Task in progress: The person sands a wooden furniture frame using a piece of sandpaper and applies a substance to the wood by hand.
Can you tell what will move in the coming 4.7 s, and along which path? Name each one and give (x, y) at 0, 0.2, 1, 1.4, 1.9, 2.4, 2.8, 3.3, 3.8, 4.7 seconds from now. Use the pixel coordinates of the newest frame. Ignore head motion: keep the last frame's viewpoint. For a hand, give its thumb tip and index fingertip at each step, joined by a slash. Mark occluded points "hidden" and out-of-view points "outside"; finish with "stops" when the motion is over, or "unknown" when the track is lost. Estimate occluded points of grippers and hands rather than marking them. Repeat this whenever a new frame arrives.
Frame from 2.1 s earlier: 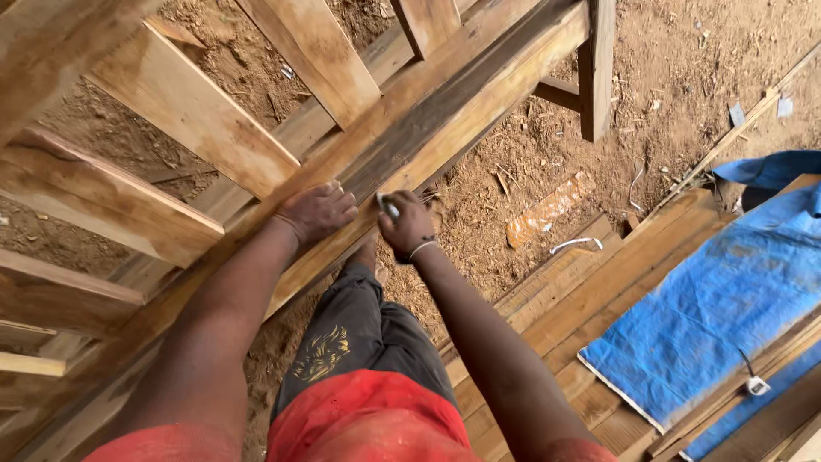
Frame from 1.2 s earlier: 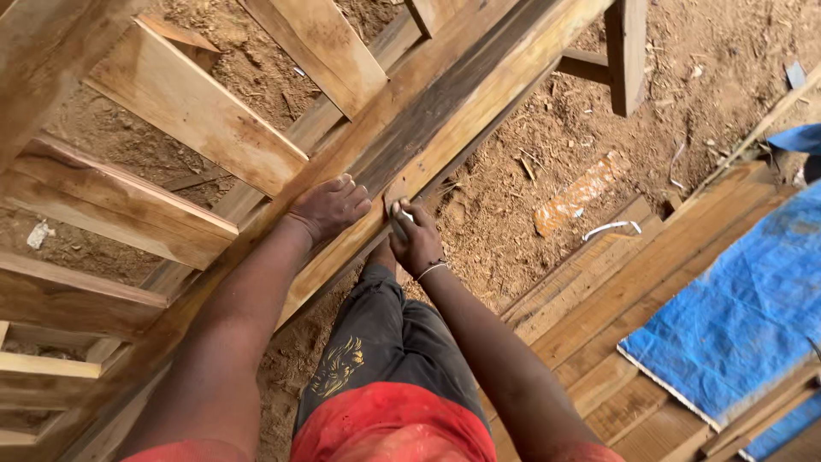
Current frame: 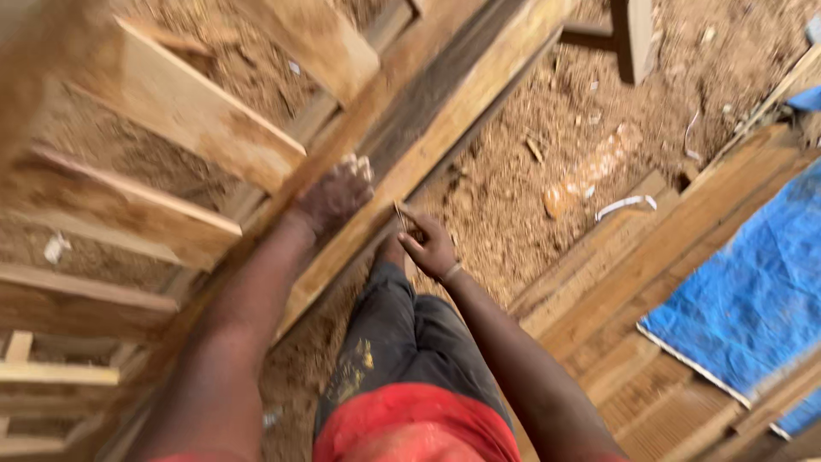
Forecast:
small folded piece of sandpaper: (403, 218) (385, 201) (379, 223) (371, 231) (351, 263) (462, 364) (476, 357) (411, 203) (415, 187) (417, 215)
left hand: (357, 196)/(370, 187) (358, 195)/(366, 186) (361, 191)/(368, 184) (356, 186)/(366, 181) (318, 253)/(324, 250) (283, 331)/(288, 327) (307, 324)/(312, 320) (322, 237)/(333, 234) (335, 214)/(336, 207) (333, 210)/(339, 203)
right hand: (401, 234)/(396, 207) (390, 226)/(382, 204) (383, 224)/(383, 205) (372, 228)/(377, 218) (347, 265)/(354, 258) (458, 364)/(458, 362) (467, 357)/(472, 342) (408, 219)/(412, 194) (411, 198)/(419, 181) (404, 221)/(415, 204)

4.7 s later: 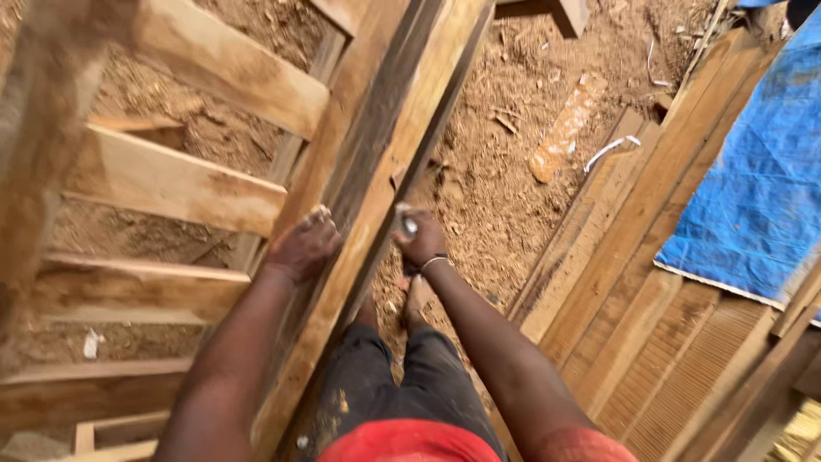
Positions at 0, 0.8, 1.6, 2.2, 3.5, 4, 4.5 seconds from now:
small folded piece of sandpaper: (405, 219) (380, 267) (499, 319) (431, 318) (334, 306) (311, 340) (327, 322)
left hand: (326, 237)/(330, 229) (328, 273)/(335, 265) outside/(338, 461) (334, 424)/(336, 422) (269, 361)/(272, 362) (280, 351)/(275, 356) (274, 341)/(273, 343)
right hand: (395, 228)/(400, 210) (374, 271)/(374, 262) (494, 330)/(487, 310) (432, 330)/(419, 313) (328, 321)/(330, 304) (321, 356)/(311, 342) (323, 329)/(326, 315)

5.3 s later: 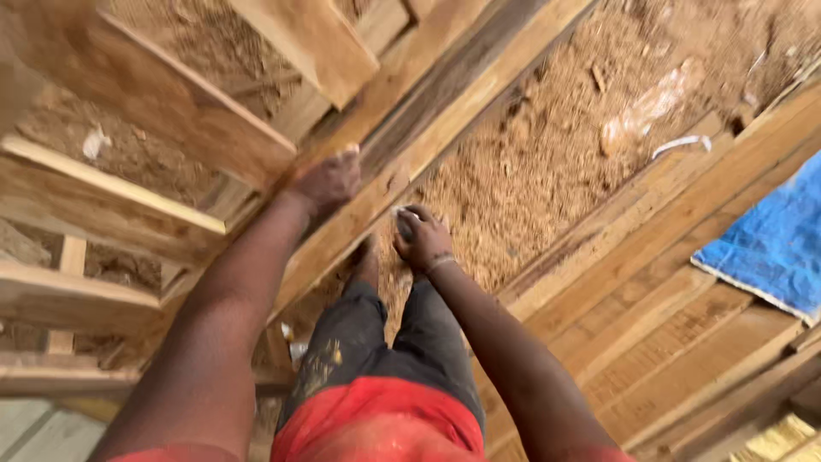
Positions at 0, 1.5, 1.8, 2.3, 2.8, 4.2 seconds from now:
small folded piece of sandpaper: (404, 219) (379, 230) (358, 240) (353, 237) (370, 243) (370, 241)
left hand: (350, 178)/(345, 175) (348, 185)/(344, 193) (298, 254)/(301, 252) (293, 269)/(299, 262) (298, 261)/(304, 254) (296, 257)/(304, 251)
right hand: (401, 224)/(403, 204) (378, 240)/(374, 219) (350, 256)/(348, 235) (350, 245)/(357, 228) (364, 248)/(365, 237) (366, 247)/(368, 238)

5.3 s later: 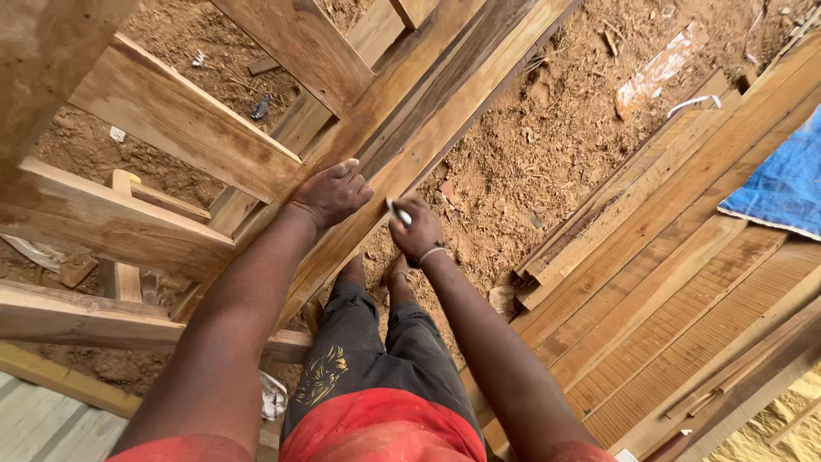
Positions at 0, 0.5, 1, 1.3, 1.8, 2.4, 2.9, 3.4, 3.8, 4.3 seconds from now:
small folded piece of sandpaper: (398, 212) (394, 189) (377, 207) (358, 211) (362, 220) (346, 238) (338, 244) (372, 231) (323, 272) (301, 293)
left hand: (356, 193)/(361, 189) (360, 191)/(360, 180) (353, 197)/(352, 200) (301, 266)/(303, 245) (294, 269)/(287, 239) (296, 270)/(289, 240) (261, 322)/(263, 298) (270, 316)/(259, 297) (277, 318)/(262, 299) (275, 316)/(262, 306)
right hand: (393, 218)/(395, 206) (400, 212)/(392, 190) (375, 217)/(379, 199) (365, 236)/(356, 214) (355, 226)/(361, 209) (354, 263)/(342, 239) (334, 253)/(339, 234) (360, 240)/(364, 228) (326, 273)/(330, 264) (304, 297)/(299, 280)

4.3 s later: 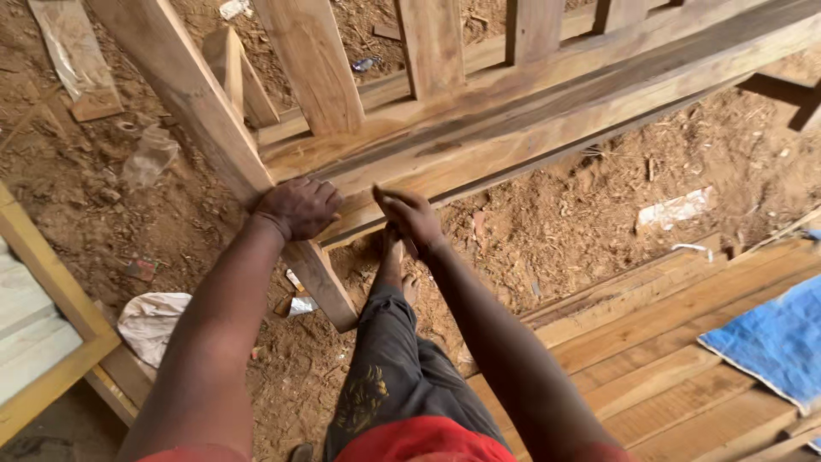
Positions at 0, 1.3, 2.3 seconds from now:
small folded piece of sandpaper: (381, 198) (399, 203) (360, 239)
left hand: (338, 211)/(328, 196) (335, 204)/(327, 188) (328, 194)/(348, 175)
right hand: (386, 201)/(382, 186) (397, 209)/(398, 199) (350, 245)/(355, 223)

